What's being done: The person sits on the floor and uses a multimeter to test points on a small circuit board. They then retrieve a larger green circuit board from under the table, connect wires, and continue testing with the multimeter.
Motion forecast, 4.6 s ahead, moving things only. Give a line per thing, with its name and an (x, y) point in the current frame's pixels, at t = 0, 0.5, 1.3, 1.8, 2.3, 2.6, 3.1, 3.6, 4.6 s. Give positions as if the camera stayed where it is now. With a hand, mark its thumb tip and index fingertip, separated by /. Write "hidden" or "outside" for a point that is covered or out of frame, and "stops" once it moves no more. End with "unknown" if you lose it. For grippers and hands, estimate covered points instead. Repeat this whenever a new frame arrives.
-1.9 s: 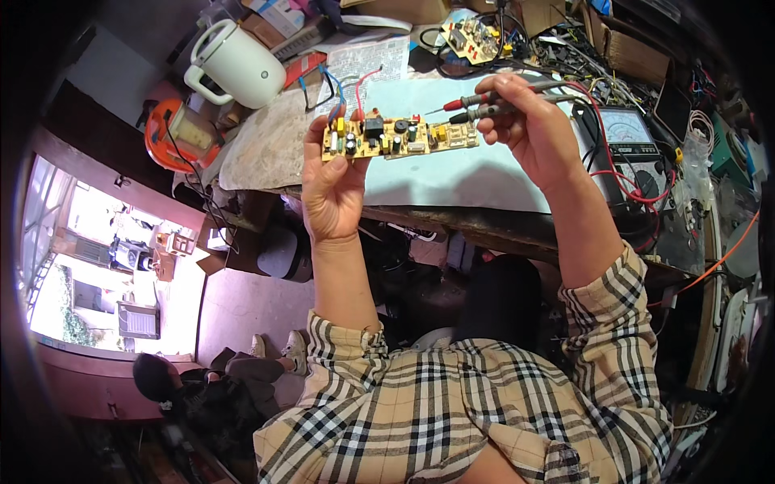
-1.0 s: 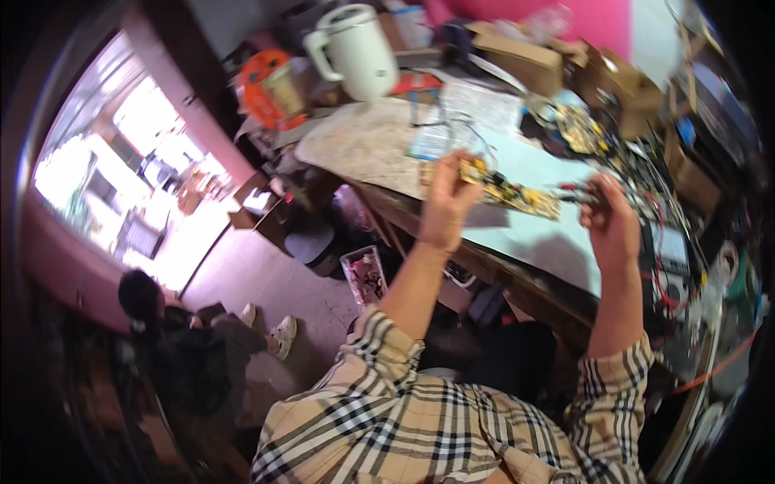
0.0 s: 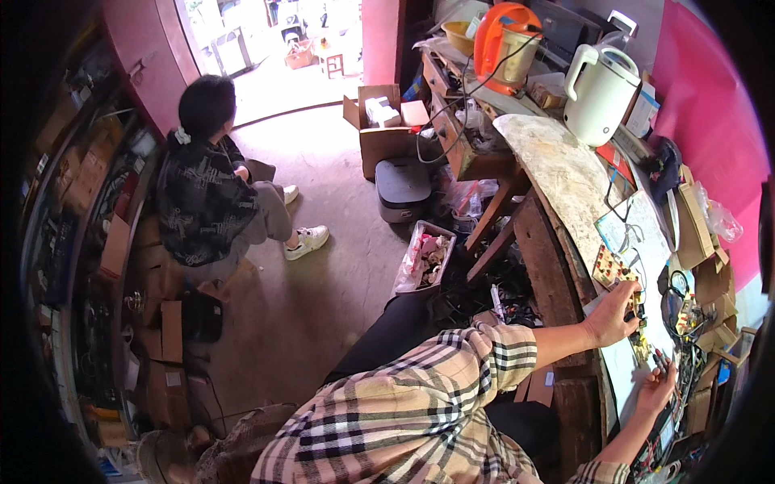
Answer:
small circuit board with green underside and wires: (637, 327) (637, 325) (637, 328) (636, 324) (635, 327) (636, 324) (635, 323) (630, 321) (630, 310)
red and black multimeter probes: (661, 363) (660, 358) (659, 361) (659, 357) (660, 358) (659, 357) (659, 356) (665, 355) (657, 341)
left hand: (634, 321)/(638, 287) (632, 318)/(636, 286) (633, 321)/(637, 289) (630, 318)/(635, 285) (631, 319)/(637, 285) (630, 315)/(635, 283) (630, 316)/(634, 285) (624, 316)/(630, 281) (618, 319)/(637, 278)
right hand: (673, 361)/(668, 358) (672, 358)/(667, 354) (671, 363)/(667, 359) (671, 357)/(667, 353) (671, 359)/(667, 356) (672, 357)/(668, 353) (672, 357)/(667, 353) (677, 350)/(673, 351) (663, 333)/(653, 325)

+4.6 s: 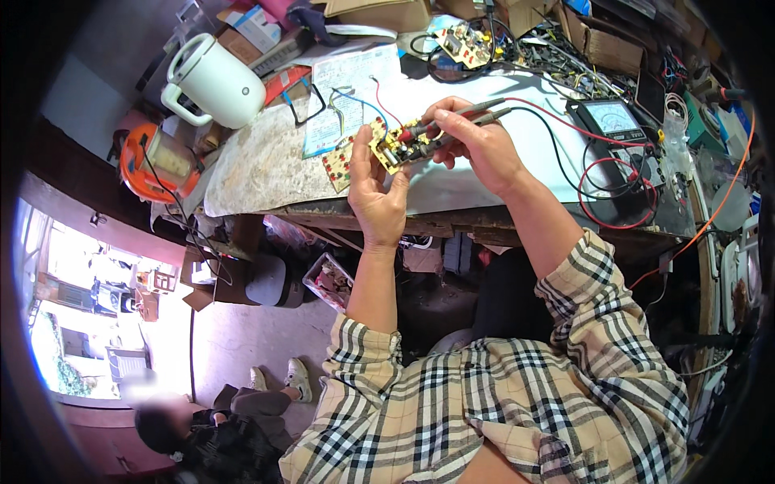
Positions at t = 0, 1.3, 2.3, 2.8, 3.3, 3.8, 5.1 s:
small circuit board with green underside and wires: (402, 146) (390, 148) (400, 144) (400, 146) (400, 145) (388, 148) (416, 136)
red and black multimeter probes: (451, 123) (449, 127) (469, 124) (453, 129) (453, 130) (440, 130) (490, 108)
right hand: (440, 113)/(428, 123) (424, 121)/(418, 135) (444, 109)/(433, 118) (425, 127)/(422, 132) (424, 128)/(422, 133) (419, 129)/(415, 133) (478, 87)/(465, 102)

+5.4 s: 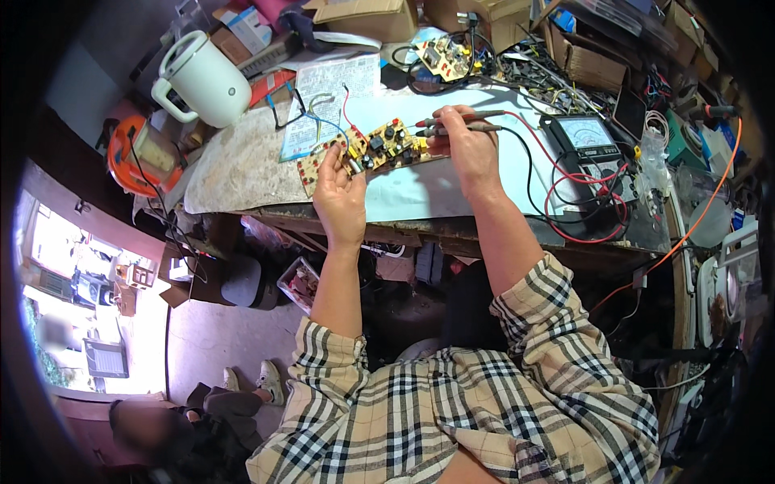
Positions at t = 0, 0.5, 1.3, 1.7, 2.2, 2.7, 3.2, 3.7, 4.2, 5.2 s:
small circuit board with green underside and wires: (385, 146) (385, 148) (384, 149) (384, 149) (396, 149) (399, 147) (398, 148) (396, 147) (390, 153) (364, 145)
red and black multimeter probes: (460, 123) (453, 126) (456, 124) (455, 125) (461, 122) (463, 122) (461, 123) (461, 122) (457, 122) (433, 133)
left hand: (362, 172)/(338, 144) (364, 174)/(340, 142) (366, 173)/(339, 142) (366, 174)/(340, 143) (371, 181)/(357, 145) (375, 181)/(362, 148) (379, 183)/(368, 149) (378, 181)/(361, 146) (383, 181)/(352, 147) (335, 152)/(358, 163)
right hand: (447, 109)/(434, 117) (440, 111)/(430, 121) (442, 111)/(431, 118) (442, 110)/(431, 119) (451, 103)/(436, 108) (452, 103)/(441, 112) (448, 103)/(439, 115) (449, 103)/(441, 111) (446, 102)/(436, 111) (414, 120)/(407, 130)

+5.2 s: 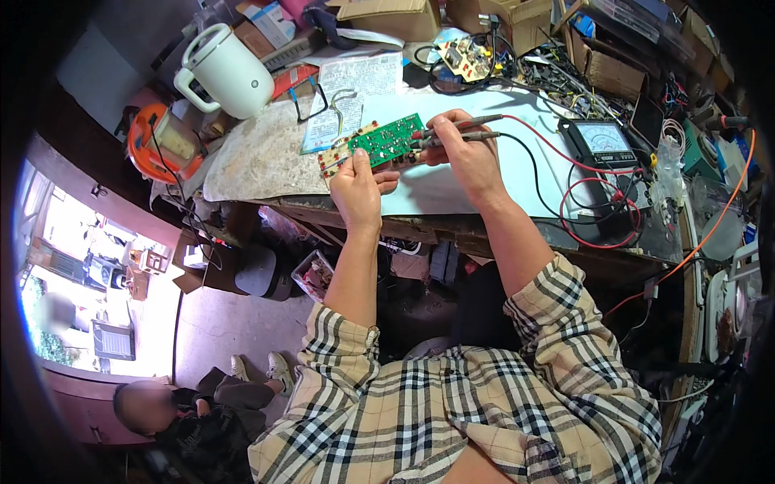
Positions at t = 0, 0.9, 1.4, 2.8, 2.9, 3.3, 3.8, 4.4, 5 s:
red and black multimeter probes: (454, 132) (451, 134) (458, 130) (471, 127) (471, 126) (466, 127) (455, 132) (446, 137) (440, 141)
left hand: (357, 147)/(379, 158) (364, 148)/(384, 170) (364, 149)/(384, 169) (371, 154)/(385, 176) (375, 154)/(385, 180) (372, 155)/(387, 178) (364, 155)/(386, 175) (363, 155)/(387, 172) (362, 156)/(388, 168)
right hand: (436, 119)/(429, 128) (434, 122)/(425, 130) (442, 118)/(434, 127) (456, 110)/(448, 119) (457, 111)/(449, 118) (449, 113)/(444, 120) (434, 120)/(427, 125) (424, 126)/(418, 132) (414, 134)/(411, 143)

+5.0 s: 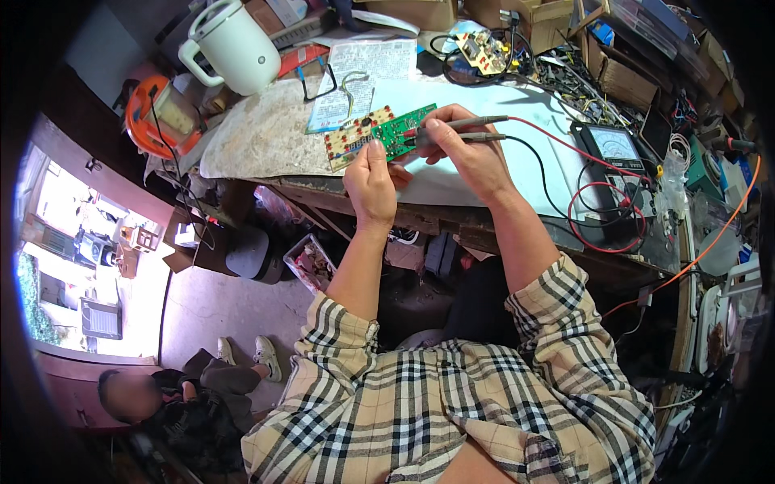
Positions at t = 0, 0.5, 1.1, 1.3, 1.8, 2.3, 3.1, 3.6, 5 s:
small circuit board with green underside and wires: (401, 132) (401, 133) (397, 141) (405, 141) (419, 141) (411, 143) stops
red and black multimeter probes: (455, 131) (453, 132) (453, 129) (474, 118) (483, 115) (475, 123) (468, 128) (467, 128) (453, 136)
left hand: (372, 139)/(397, 154) (374, 140)/(399, 152) (366, 136)/(390, 143) (374, 126)/(391, 143) (405, 163)/(386, 127) (410, 166)/(365, 116) (408, 171)/(363, 116) (413, 169)/(368, 116) (404, 169)/(382, 119)
right hand: (429, 121)/(425, 130) (429, 121)/(420, 129) (434, 120)/(425, 128) (461, 100)/(448, 107) (480, 98)/(469, 105) (465, 106)/(454, 119) (457, 111)/(451, 126) (457, 110)/(448, 126) (428, 129)/(425, 137)

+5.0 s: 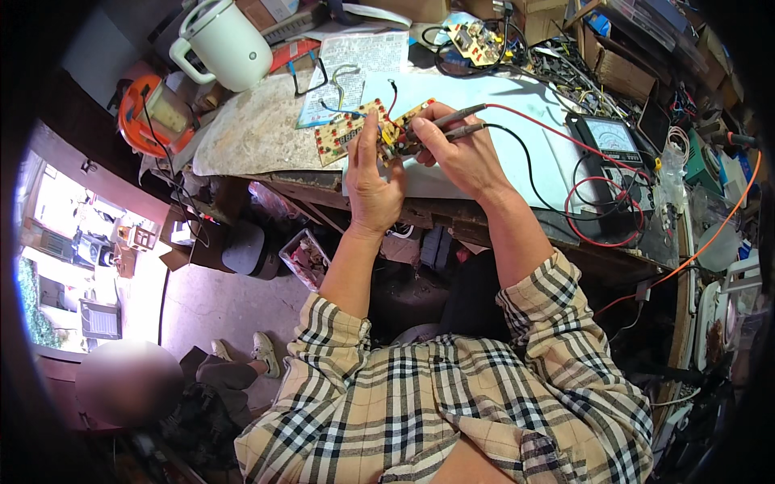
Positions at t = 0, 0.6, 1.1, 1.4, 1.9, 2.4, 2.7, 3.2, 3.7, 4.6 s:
red and black multimeter probes: (443, 128) (443, 128) (432, 129) (433, 128) (438, 126) (449, 127) (444, 129) (444, 129) (443, 126) (478, 115)
right hand: (417, 121)/(415, 130) (418, 124)/(416, 132) (410, 130)/(409, 135) (409, 128)/(413, 137) (412, 127)/(413, 134) (421, 125)/(420, 132) (418, 127)/(418, 133) (418, 127)/(418, 134) (421, 123)/(419, 131) (464, 90)/(450, 104)

